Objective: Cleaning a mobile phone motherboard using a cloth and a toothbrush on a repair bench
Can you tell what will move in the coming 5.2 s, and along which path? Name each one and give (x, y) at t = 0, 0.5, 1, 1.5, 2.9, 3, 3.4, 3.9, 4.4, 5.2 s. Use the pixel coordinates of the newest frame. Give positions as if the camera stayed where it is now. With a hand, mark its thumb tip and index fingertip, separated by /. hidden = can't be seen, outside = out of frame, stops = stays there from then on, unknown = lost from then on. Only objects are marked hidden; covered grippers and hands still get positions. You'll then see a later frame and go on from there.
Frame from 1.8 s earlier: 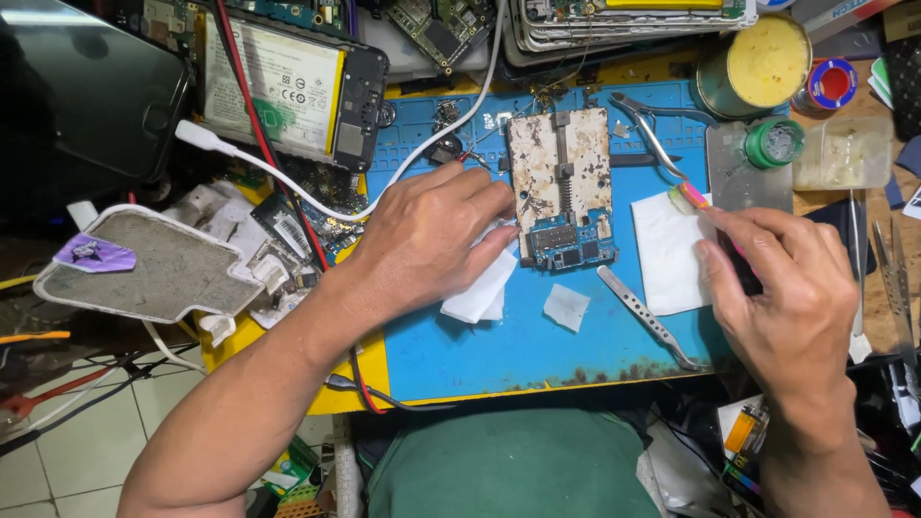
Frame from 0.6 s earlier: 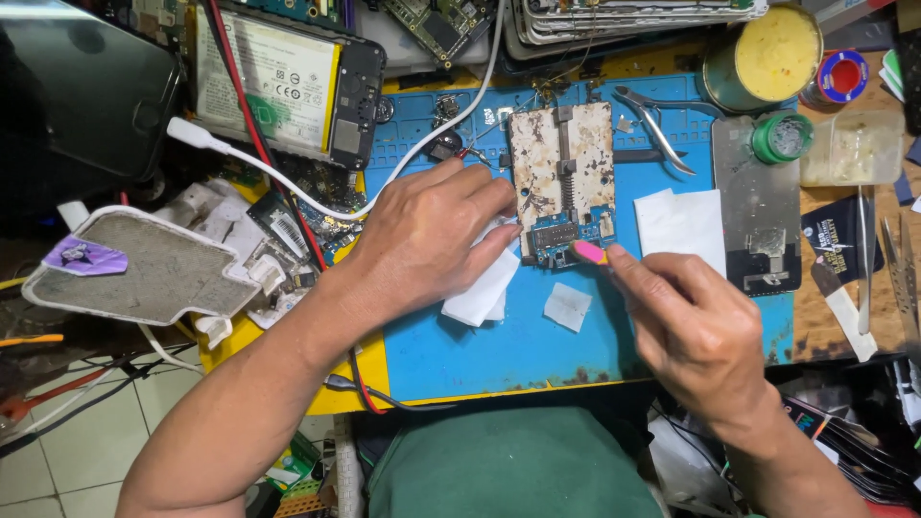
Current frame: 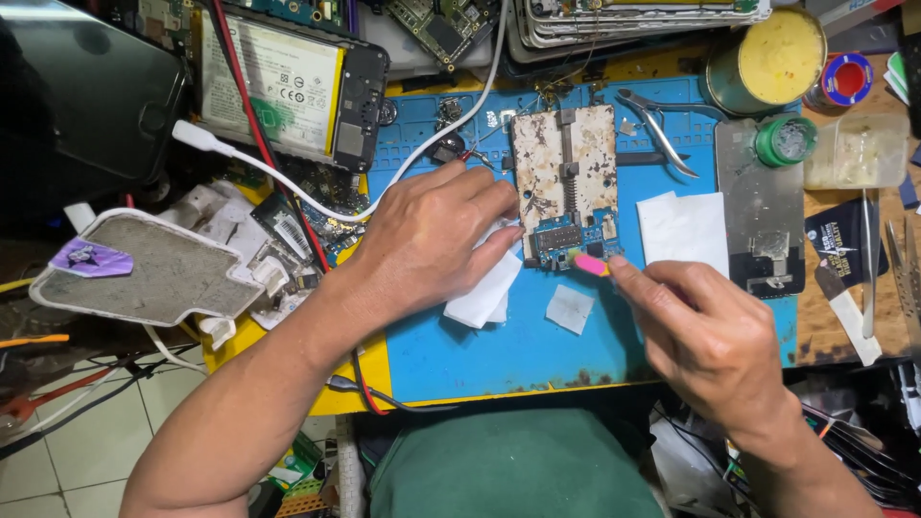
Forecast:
pink and yellow toothbrush: (656, 294) (659, 279) (639, 284) (639, 286) (681, 276) (655, 279) (709, 262) (719, 283) stops
small square white wipe: (570, 308) (570, 308) (570, 308) (570, 308) (570, 308) (570, 308) (570, 308) (561, 305) (589, 250) (578, 275)
right hand: (647, 289)/(616, 262) (633, 271)/(617, 246) (616, 277)/(596, 250) (614, 280)/(596, 252) (664, 272)/(643, 244) (627, 276)/(616, 244) (685, 254)/(684, 229) (556, 318)/(567, 299) (596, 258)/(602, 250) (598, 310)/(582, 277)

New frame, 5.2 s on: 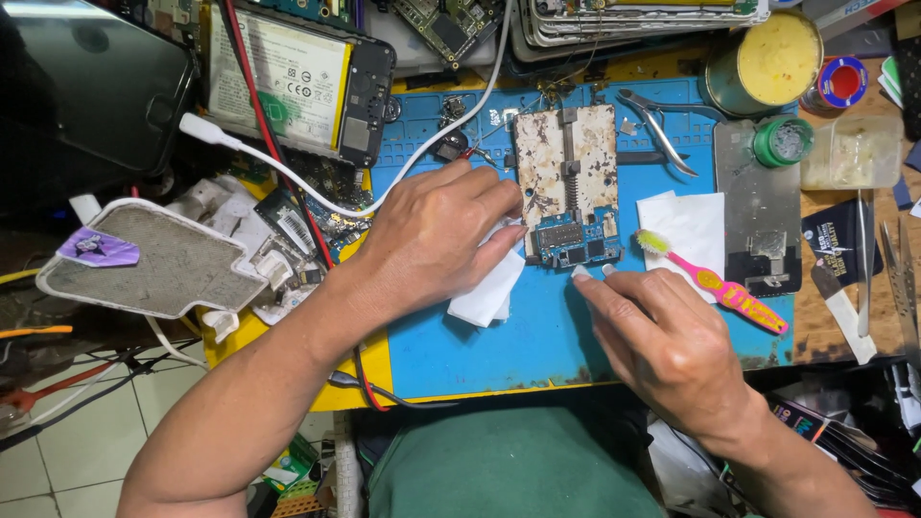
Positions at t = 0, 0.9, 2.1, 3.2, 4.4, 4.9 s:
small square white wipe: (580, 273) (582, 247) (593, 253) (591, 256) (588, 251) (549, 316)
right hand: (599, 308)/(583, 275) (596, 276)/(584, 246) (598, 272)/(586, 259) (590, 283)/(593, 259) (587, 275)/(578, 263) (610, 318)/(618, 290)

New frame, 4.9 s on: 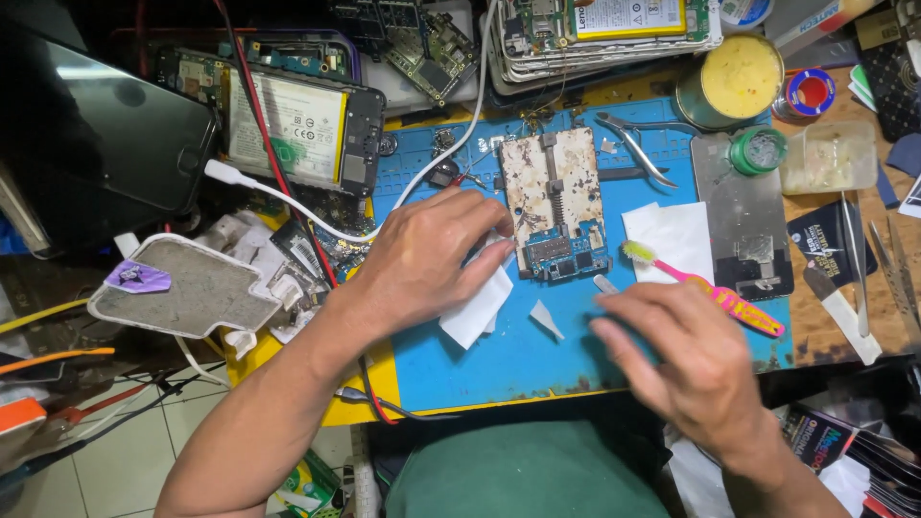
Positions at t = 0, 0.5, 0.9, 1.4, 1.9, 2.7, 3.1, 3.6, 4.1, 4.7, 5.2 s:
pink and yellow toothbrush: (702, 288) (720, 285) (625, 289) (674, 284) (659, 269) (661, 256) (668, 288) (621, 296) (620, 250) (628, 256) (646, 299)
crumpled white tissue: (476, 307) (477, 286) (477, 288) (477, 291) (472, 299) (472, 301) (470, 301) (470, 302) (469, 305) (470, 306) hidden
left hand: (505, 241)/(497, 234) (527, 267)/(505, 217) (525, 284)/(503, 225) (525, 270)/(503, 222) (507, 246)/(498, 227) (502, 246)/(498, 228) (501, 245)/(493, 231) stops
right hand: (598, 328)/(603, 301) (698, 272)/(715, 270) (615, 290)/(586, 273) (649, 284)/(641, 264) (651, 267)/(622, 248) (647, 257)/(630, 239) (660, 293)/(637, 271) (607, 303)/(585, 284) (601, 255)/(585, 236) (614, 259)/(594, 236) (640, 298)/(614, 283)

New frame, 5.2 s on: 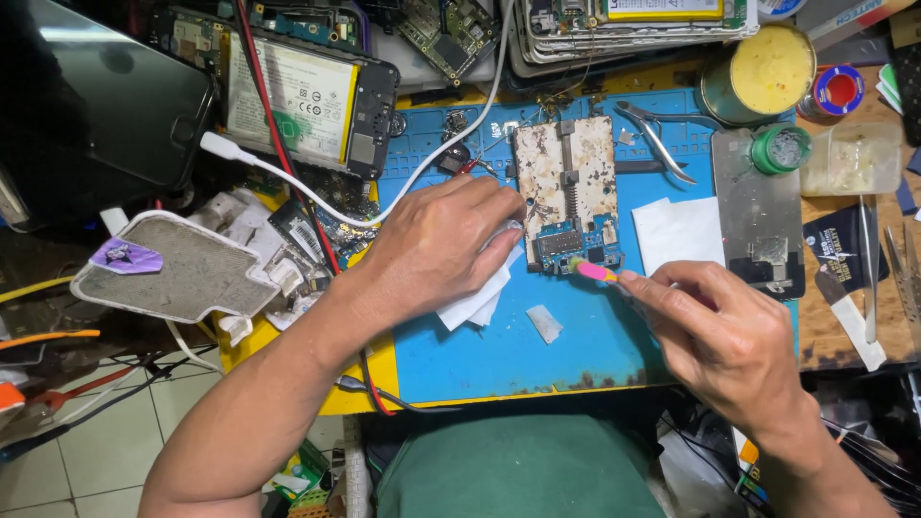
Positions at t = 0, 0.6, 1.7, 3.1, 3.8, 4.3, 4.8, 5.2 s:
pink and yellow toothbrush: (659, 296) (689, 281) (657, 293) (749, 254) (766, 266) stops
crumpled white tissue: hidden hidden hidden (526, 296) (578, 261) (583, 262) (613, 230) (599, 240)
left hand: (512, 233)/(501, 222) (511, 233)/(502, 222) (510, 233)/(501, 222) (539, 242)/(546, 232) (552, 248)/(562, 207) (560, 274)/(576, 253) (584, 349)/(609, 311) (566, 331)/(544, 325)
right hand: (652, 295)/(627, 278) (680, 288)/(655, 262) (651, 293)/(625, 273) (709, 273)/(718, 253) (603, 281)/(591, 259) (586, 292)/(584, 260) (636, 251)/(632, 223) (597, 277)/(592, 236)

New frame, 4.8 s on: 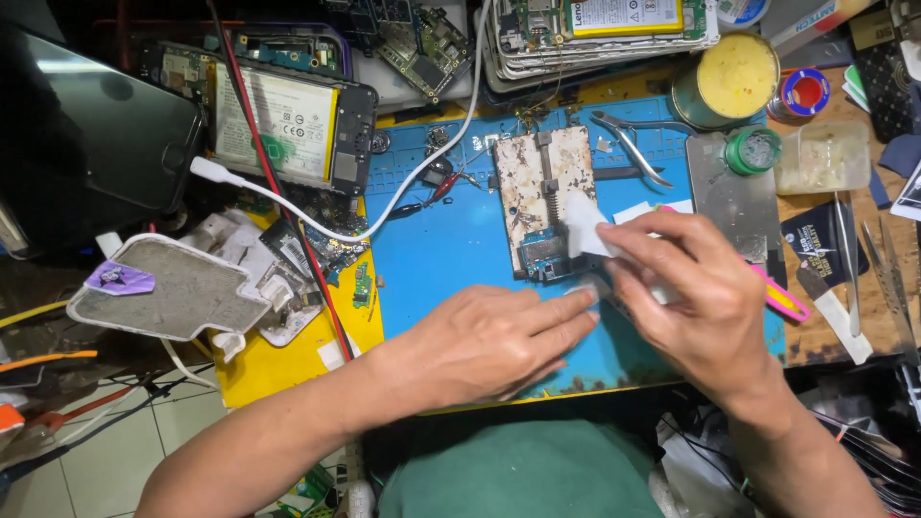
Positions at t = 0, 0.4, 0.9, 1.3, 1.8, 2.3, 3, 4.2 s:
pink and yellow toothbrush: (748, 270) (748, 270) (748, 270) (748, 270) (724, 258) (650, 242) (619, 244) (621, 275)
crumpled white tissue: (591, 236) (579, 246) (533, 232) (553, 241) (543, 187) (506, 163) (504, 167) (508, 176)
left hand: (569, 354)/(591, 315) (552, 337)/(530, 332) (514, 263)/(487, 260) (524, 262)/(523, 238) (492, 195)/(491, 188) (470, 190)/(472, 165) (466, 186)/(479, 162) (471, 193)/(482, 167)
right hand: (615, 256)/(608, 229) (579, 282)/(572, 243) (573, 284)/(547, 253) (565, 292)/(538, 260) (688, 258)/(694, 228) (608, 250)/(580, 230) (585, 255)/(547, 237) (584, 268)/(529, 257)

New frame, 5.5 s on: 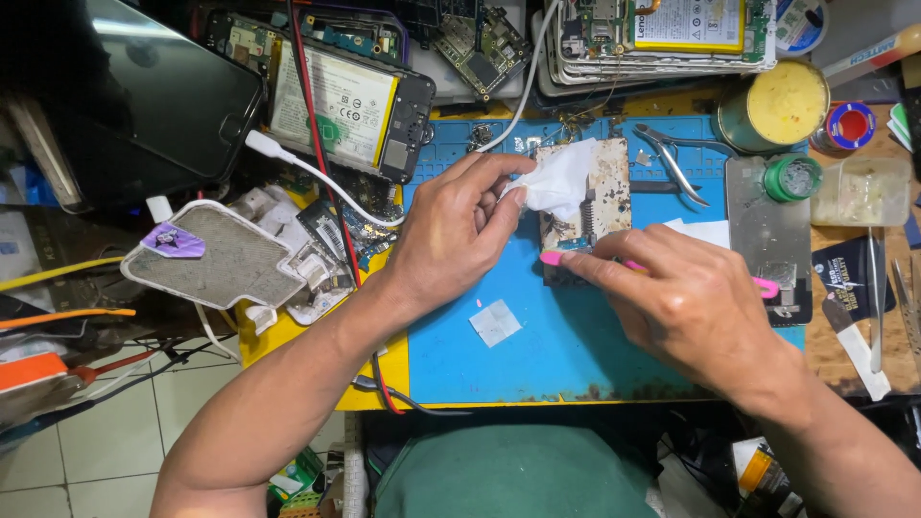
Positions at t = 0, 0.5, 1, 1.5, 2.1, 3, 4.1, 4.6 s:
pink and yellow toothbrush: (656, 270) (704, 265) (654, 282) (702, 298) (648, 276) (718, 279) (663, 267) (701, 292)
crumpled white tissue: (557, 181) (557, 181) (557, 184) (557, 184) (558, 185) (557, 186) (554, 184) (575, 231)
left hand: (516, 194)/(531, 170) (519, 194)/(531, 171) (519, 194)/(532, 174) (520, 195)/(533, 175) (519, 196)/(534, 174) (519, 196)/(533, 175) (515, 195)/(531, 170) (537, 226)/(547, 207)
right hand: (608, 257)/(558, 253) (647, 264)/(616, 241) (610, 273)/(559, 260) (654, 303)/(619, 269) (616, 266)/(560, 249) (669, 266)/(642, 241) (613, 260)/(596, 236) (660, 291)/(641, 264)

